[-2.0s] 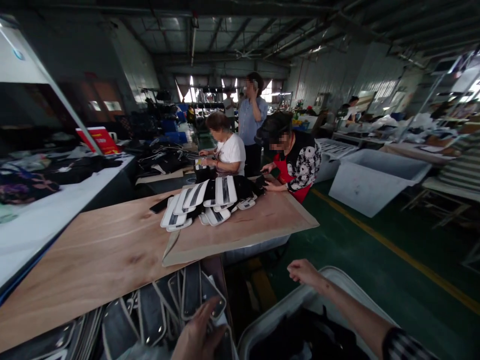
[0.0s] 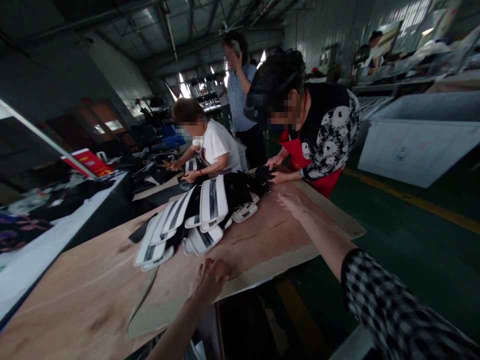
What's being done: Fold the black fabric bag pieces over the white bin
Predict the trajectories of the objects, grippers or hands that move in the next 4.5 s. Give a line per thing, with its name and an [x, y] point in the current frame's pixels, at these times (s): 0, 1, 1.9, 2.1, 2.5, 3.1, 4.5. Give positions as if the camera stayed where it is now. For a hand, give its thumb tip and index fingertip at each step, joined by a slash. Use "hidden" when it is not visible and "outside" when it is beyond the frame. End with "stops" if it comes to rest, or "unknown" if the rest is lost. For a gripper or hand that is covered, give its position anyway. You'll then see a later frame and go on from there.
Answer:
stack of black fabric pieces: [263, 174] [263, 174] [263, 174] [263, 174] [263, 174] [330, 247] outside

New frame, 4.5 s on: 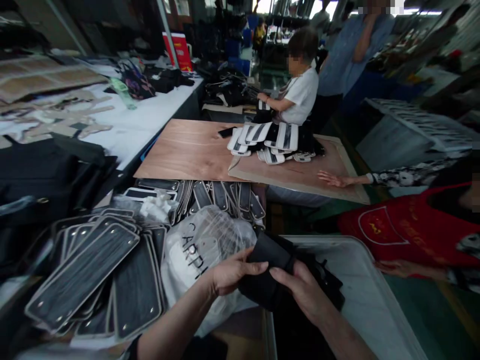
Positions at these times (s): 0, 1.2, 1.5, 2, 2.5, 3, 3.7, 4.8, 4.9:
stack of black fabric pieces: [267, 272] outside hidden hidden hidden outside [218, 323] [333, 190] [334, 190]
right hand: [273, 270]/[266, 251] outside outside outside outside [104, 347]/[133, 307] [260, 257]/[269, 247] [371, 182]/[367, 171] [387, 170]/[395, 155]

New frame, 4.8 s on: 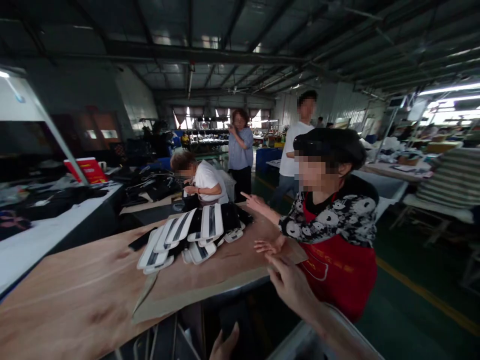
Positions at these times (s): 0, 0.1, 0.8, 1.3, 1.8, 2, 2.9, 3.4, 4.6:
stack of black fabric pieces: [234, 322] [235, 321] [239, 316] [244, 313] [248, 307] [254, 314] [252, 326] [243, 336] outside
right hand: [273, 271]/[265, 259] [280, 247]/[277, 231] [249, 321]/[256, 315] [259, 316]/[253, 319] [263, 311]/[261, 311] [264, 307]/[261, 298] [267, 321]/[260, 320] [258, 358]/[246, 354] outside/[231, 344]

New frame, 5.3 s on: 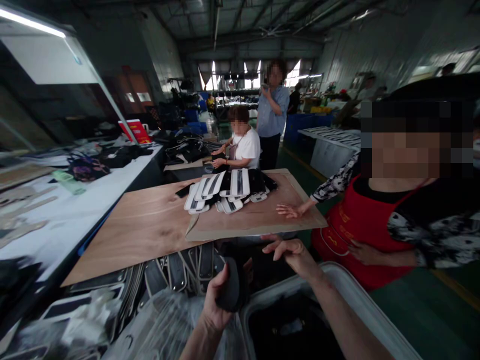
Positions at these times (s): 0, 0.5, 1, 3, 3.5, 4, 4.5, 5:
stack of black fabric pieces: [230, 285] [228, 309] [229, 316] hidden [252, 281] [252, 285] [251, 297] [246, 307]
black fabric piece: [267, 265] [261, 254] [265, 238] hidden hidden hidden hidden hidden
left hand: [233, 264]/[248, 267] [228, 288]/[241, 284] [230, 290]/[238, 284] unknown
right hand: [282, 259]/[278, 262] [281, 249]/[269, 258] [277, 237]/[271, 231] [295, 221]/[290, 211] [256, 290]/[262, 275] [257, 295]/[261, 282] [248, 307]/[258, 282] [242, 344]/[247, 285]

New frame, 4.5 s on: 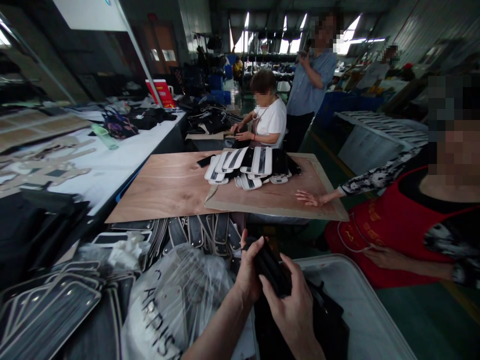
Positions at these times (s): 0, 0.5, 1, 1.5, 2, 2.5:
stack of black fabric pieces: [271, 268] [266, 276] [260, 276] [267, 274] [272, 287] [303, 278]
left hand: [260, 239]/[247, 233] [260, 239]/[260, 235] [254, 241]/[256, 237] [264, 248]/[256, 236] [271, 243]/[258, 240] [287, 239]/[280, 236]
right hand: [267, 276]/[280, 257] [265, 306]/[270, 258] [266, 277]/[266, 263] [260, 282]/[271, 257] [255, 320]/[280, 268] [321, 280]/[313, 271]

